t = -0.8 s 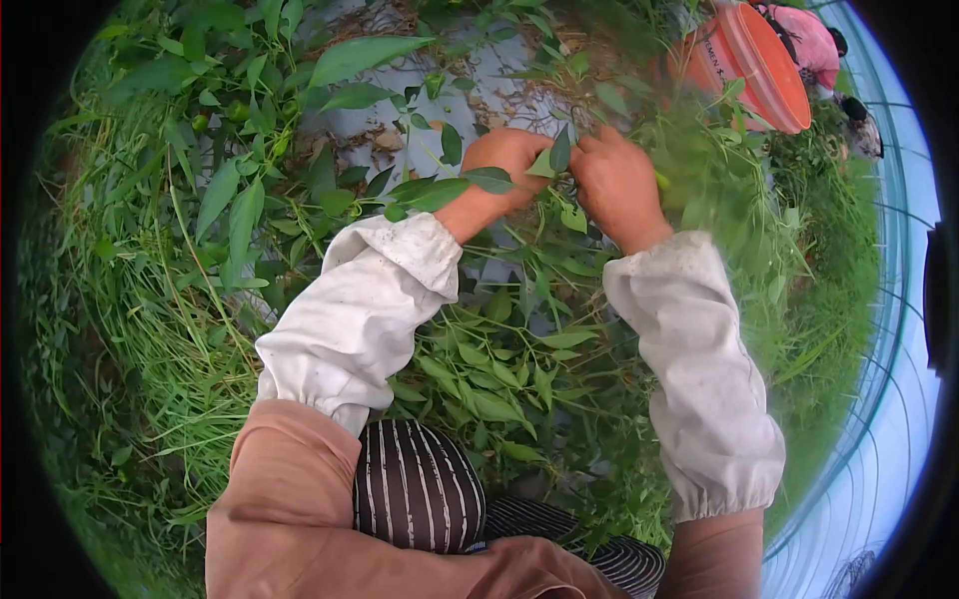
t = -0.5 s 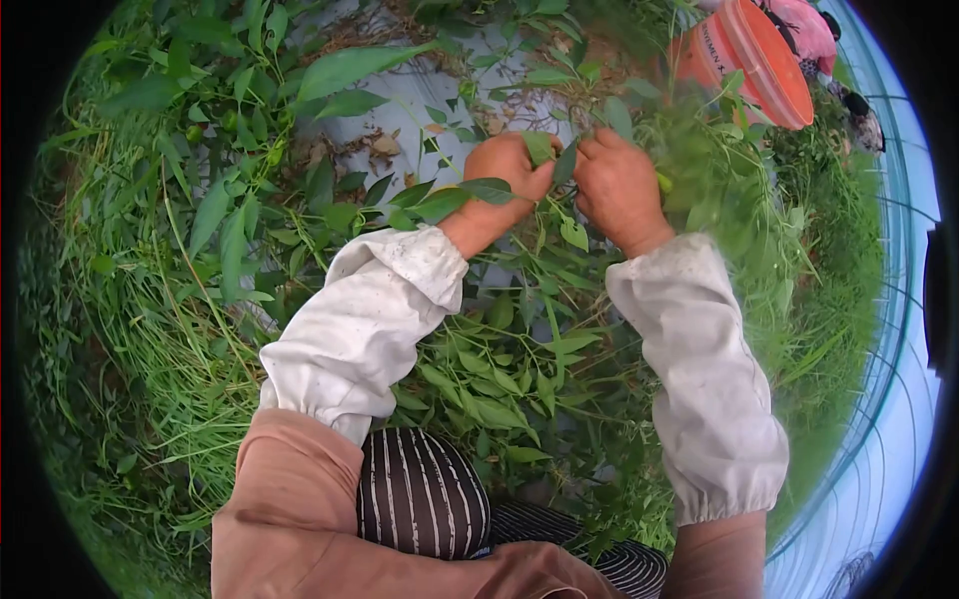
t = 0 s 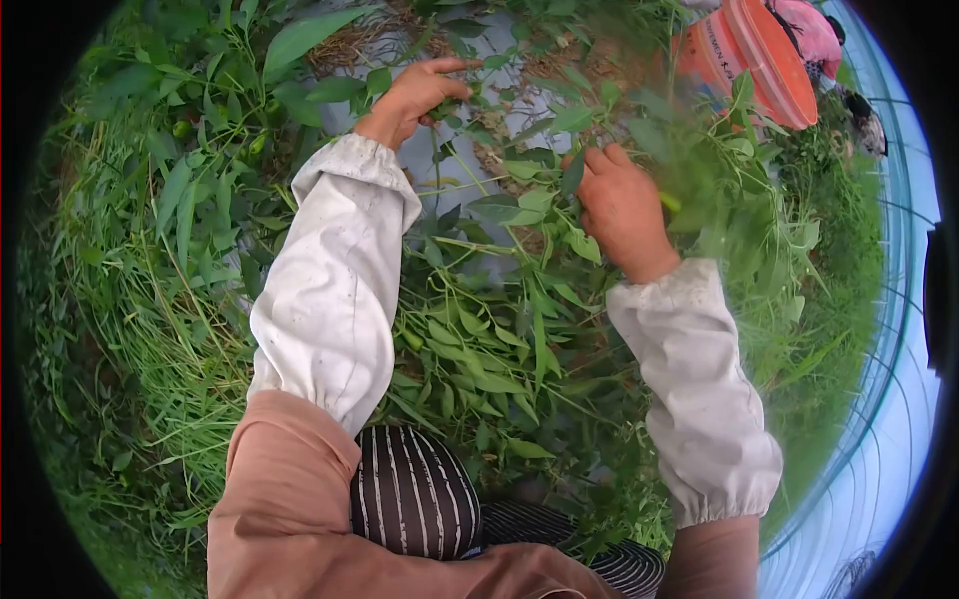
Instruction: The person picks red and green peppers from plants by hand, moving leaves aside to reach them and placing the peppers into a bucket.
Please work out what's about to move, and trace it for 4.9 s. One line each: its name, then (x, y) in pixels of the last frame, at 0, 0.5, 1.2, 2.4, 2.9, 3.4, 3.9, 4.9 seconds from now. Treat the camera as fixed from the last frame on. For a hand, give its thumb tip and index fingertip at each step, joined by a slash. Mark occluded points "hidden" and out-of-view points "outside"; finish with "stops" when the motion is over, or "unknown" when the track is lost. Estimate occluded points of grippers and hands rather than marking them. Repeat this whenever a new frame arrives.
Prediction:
small green peppers: hidden (502, 137) (514, 175) hidden hidden hidden hidden hidden
left hand: (467, 84)/(466, 62) (501, 113)/(503, 112) (523, 138)/(518, 139) unknown
right hand: (591, 193)/(582, 180) (579, 190)/(562, 159) (531, 99)/(541, 106) (636, 523)/(626, 506) (579, 535)/(565, 524) (568, 509)/(554, 499) (384, 454)/(350, 418) (394, 315)/(369, 268)

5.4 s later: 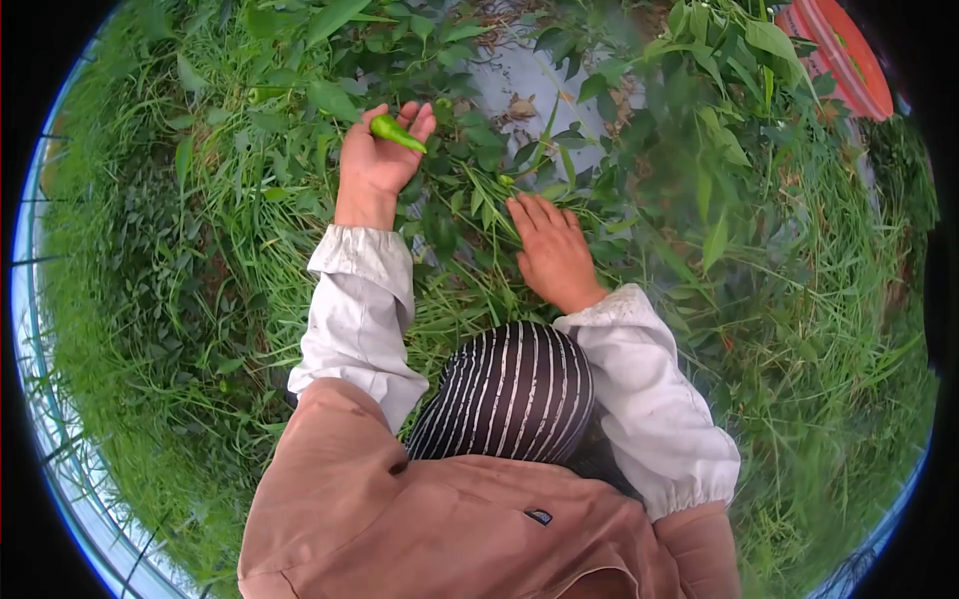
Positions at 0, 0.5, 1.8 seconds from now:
long green peppers: (396, 133) (402, 162) (501, 115)
left hand: (387, 105)/(391, 110) (402, 113)/(428, 103) (483, 81)/(490, 87)

